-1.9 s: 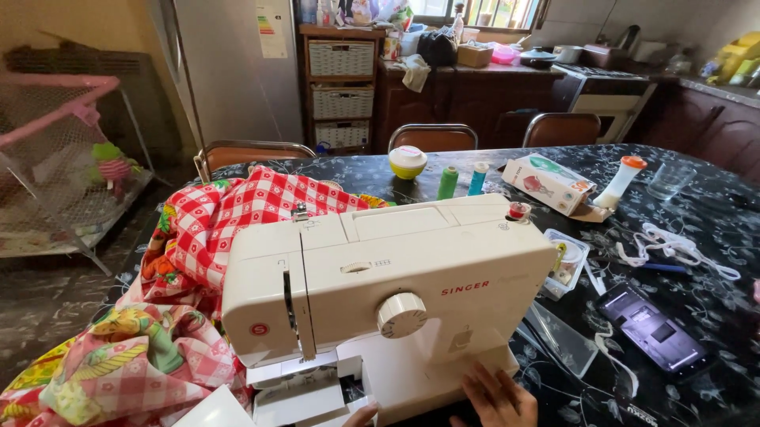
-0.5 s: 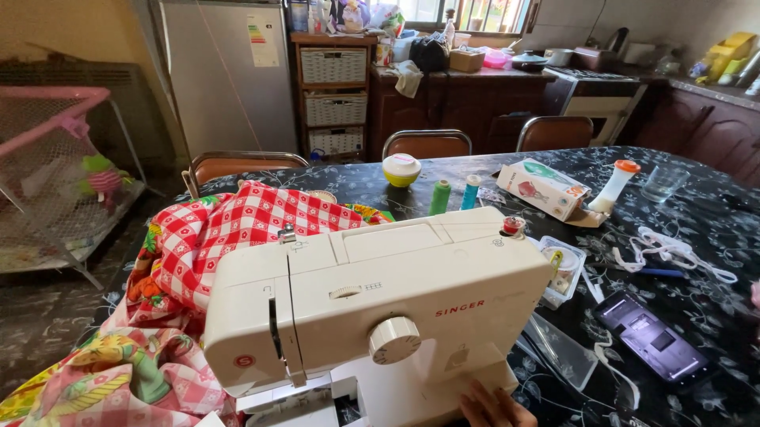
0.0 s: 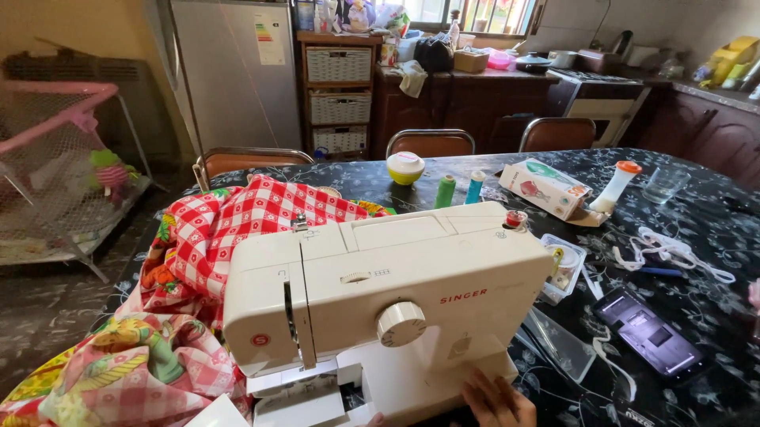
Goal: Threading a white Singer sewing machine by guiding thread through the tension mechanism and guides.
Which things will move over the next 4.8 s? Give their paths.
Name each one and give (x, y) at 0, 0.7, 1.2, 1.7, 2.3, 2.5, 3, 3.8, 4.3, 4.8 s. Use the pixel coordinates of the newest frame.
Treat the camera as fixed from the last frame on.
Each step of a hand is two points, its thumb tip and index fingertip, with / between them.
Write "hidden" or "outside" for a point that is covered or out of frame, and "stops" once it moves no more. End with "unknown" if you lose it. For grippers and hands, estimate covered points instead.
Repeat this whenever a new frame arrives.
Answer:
small bobbin of red thread: (515, 218) (515, 218) (515, 218) (515, 218) (515, 218) (515, 218) (502, 209) (506, 203) outside hidden
right hand: (458, 412)/(467, 384) (453, 416)/(466, 377) (453, 412)/(464, 371) (451, 414)/(465, 374) (562, 309)/(573, 270) (538, 237)/(539, 199) (503, 224)/(493, 214) (518, 210)/(504, 212) outside/(423, 422) outside

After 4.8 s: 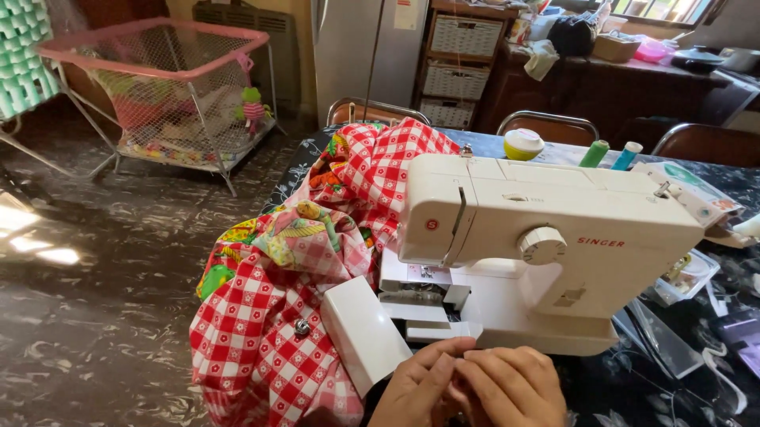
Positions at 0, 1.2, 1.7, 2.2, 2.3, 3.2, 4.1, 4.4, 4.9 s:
right hand: (452, 380)/(459, 366) (435, 426)/(446, 425) unknown

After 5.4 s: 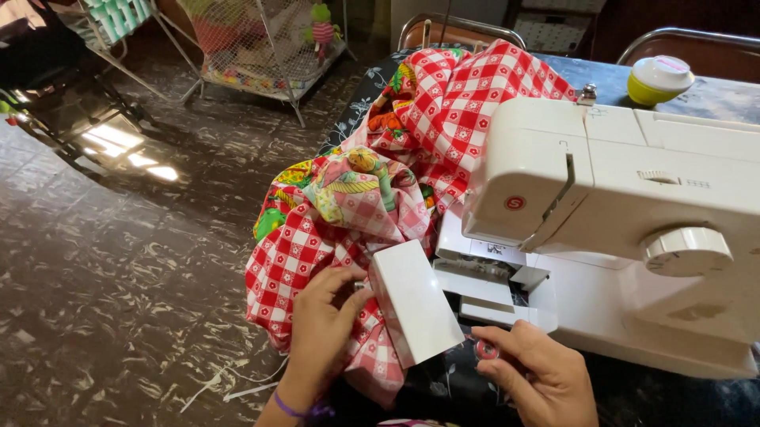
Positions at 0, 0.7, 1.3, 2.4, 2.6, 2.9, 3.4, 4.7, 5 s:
metal bobbin case: (359, 285) (459, 347) (472, 360) (470, 354) (481, 362) (481, 359) (481, 345) (508, 357) (508, 359)
left hand: (366, 296)/(366, 275) (472, 367)/(458, 335) (487, 370)/(474, 346) (485, 356)/(467, 341) (482, 350)/(476, 351) (484, 346)/(475, 350) (502, 358)/(477, 339) (523, 376)/(493, 363) (520, 373)/(492, 355)
right hand: (481, 361)/(476, 331) (475, 362)/(475, 324) (504, 357)/(486, 357) outside/(469, 422) outside/(485, 424) (535, 412)/(521, 406) (545, 423)/outside (506, 366)/(510, 339) (506, 367)/(510, 341)

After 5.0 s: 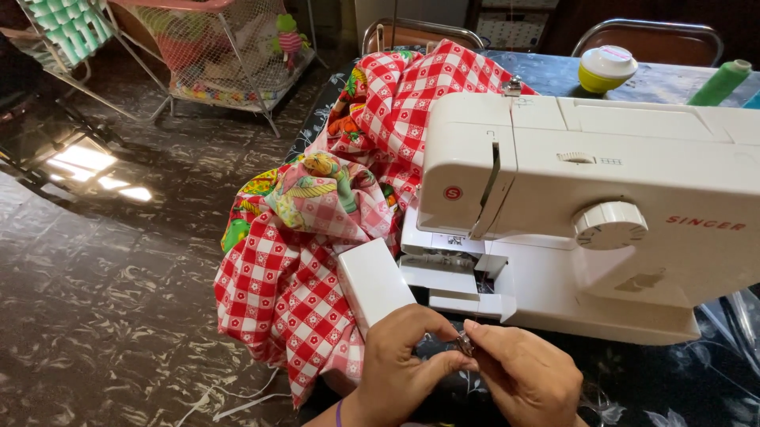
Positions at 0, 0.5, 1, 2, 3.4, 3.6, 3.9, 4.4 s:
metal bobbin case: (465, 343) (469, 345) (451, 285) hidden hidden hidden hidden hidden
left hand: (479, 356)/(453, 341) (479, 361)/(464, 361) (454, 300)/(446, 296) (450, 254)/(443, 258) (460, 264)/(457, 280) (454, 268)/(456, 284) (450, 300)/(426, 313) (230, 322)/(209, 296)
right hand: (467, 351)/(468, 326) (477, 358)/(473, 330) (590, 352)/(548, 326) outside/(593, 424) (579, 411)/(568, 406) unknown

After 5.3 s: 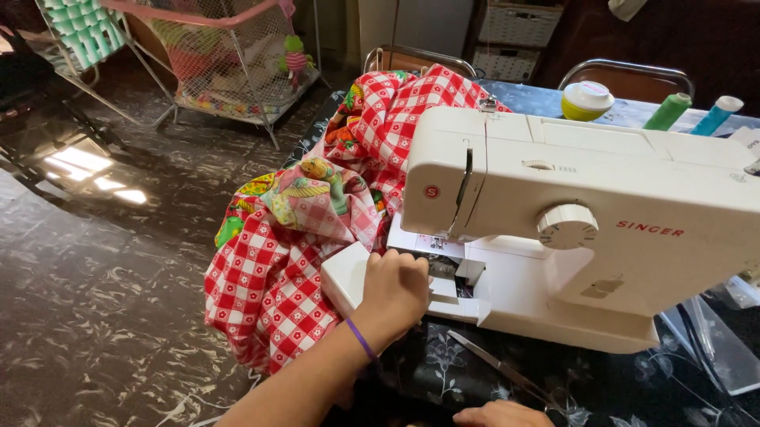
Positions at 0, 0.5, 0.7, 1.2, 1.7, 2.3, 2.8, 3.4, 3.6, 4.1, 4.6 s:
thin red needle thread: hidden hidden hidden hidden (467, 302) (453, 302) (456, 260) (491, 166) (499, 124) (488, 114) (486, 52)
left hand: (419, 278)/(413, 287) (430, 289)/(433, 288) (424, 293)/(428, 289) (424, 303)/(434, 289) (457, 304)/(471, 289) (433, 278)/(449, 297) (453, 242)/(459, 265) (470, 180)/(496, 172) (475, 141)/(508, 133) (459, 129)/(497, 118) (451, 87)/(492, 56)

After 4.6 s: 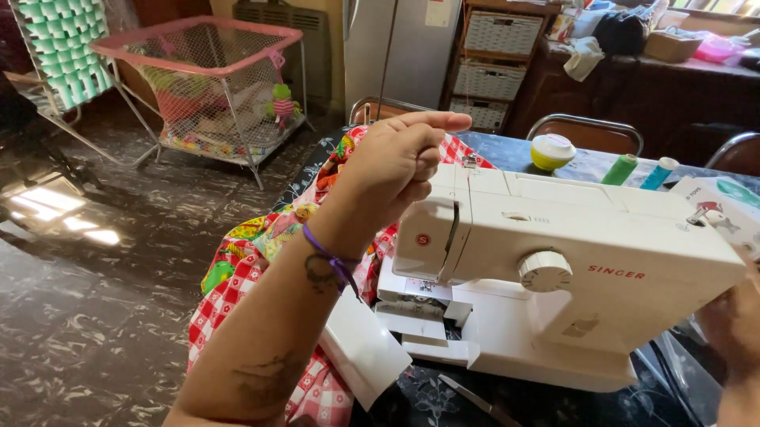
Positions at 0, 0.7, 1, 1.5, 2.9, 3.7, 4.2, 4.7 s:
thin red needle thread: (464, 121) (451, 117) (444, 116) (267, 58) (424, 291) (438, 301) (432, 288) (436, 294)
left hand: (436, 149)/(469, 124) (428, 136)/(455, 118) (417, 139)/(445, 117) (255, 98)/(282, 66) (396, 292)/(397, 295) (410, 311)/(420, 310) (400, 294)/(410, 295) (408, 305)/(417, 300)
right hand: (706, 268)/(705, 236) (691, 286)/(700, 247) (704, 269)/(711, 241) (707, 293)/(716, 239) (475, 289)/(472, 295) (472, 279)/(490, 270) (464, 255)/(455, 244) (472, 281)/(478, 262)

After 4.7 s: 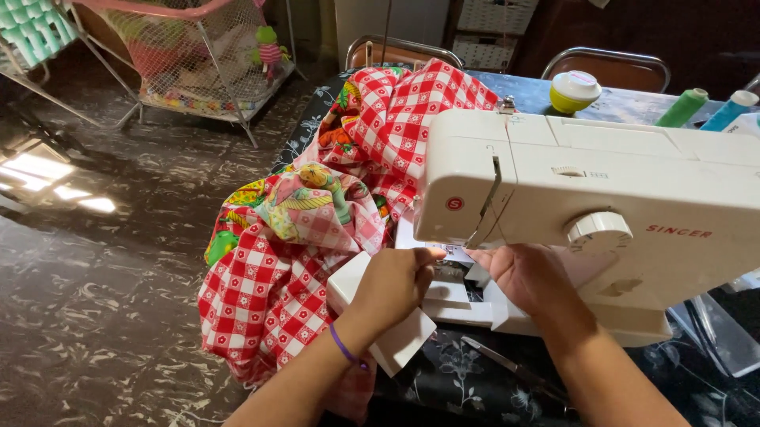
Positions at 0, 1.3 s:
left hand: (429, 267)/(437, 262) (425, 312)/(442, 308)
right hand: (493, 237)/(498, 216) (466, 293)/(451, 273)

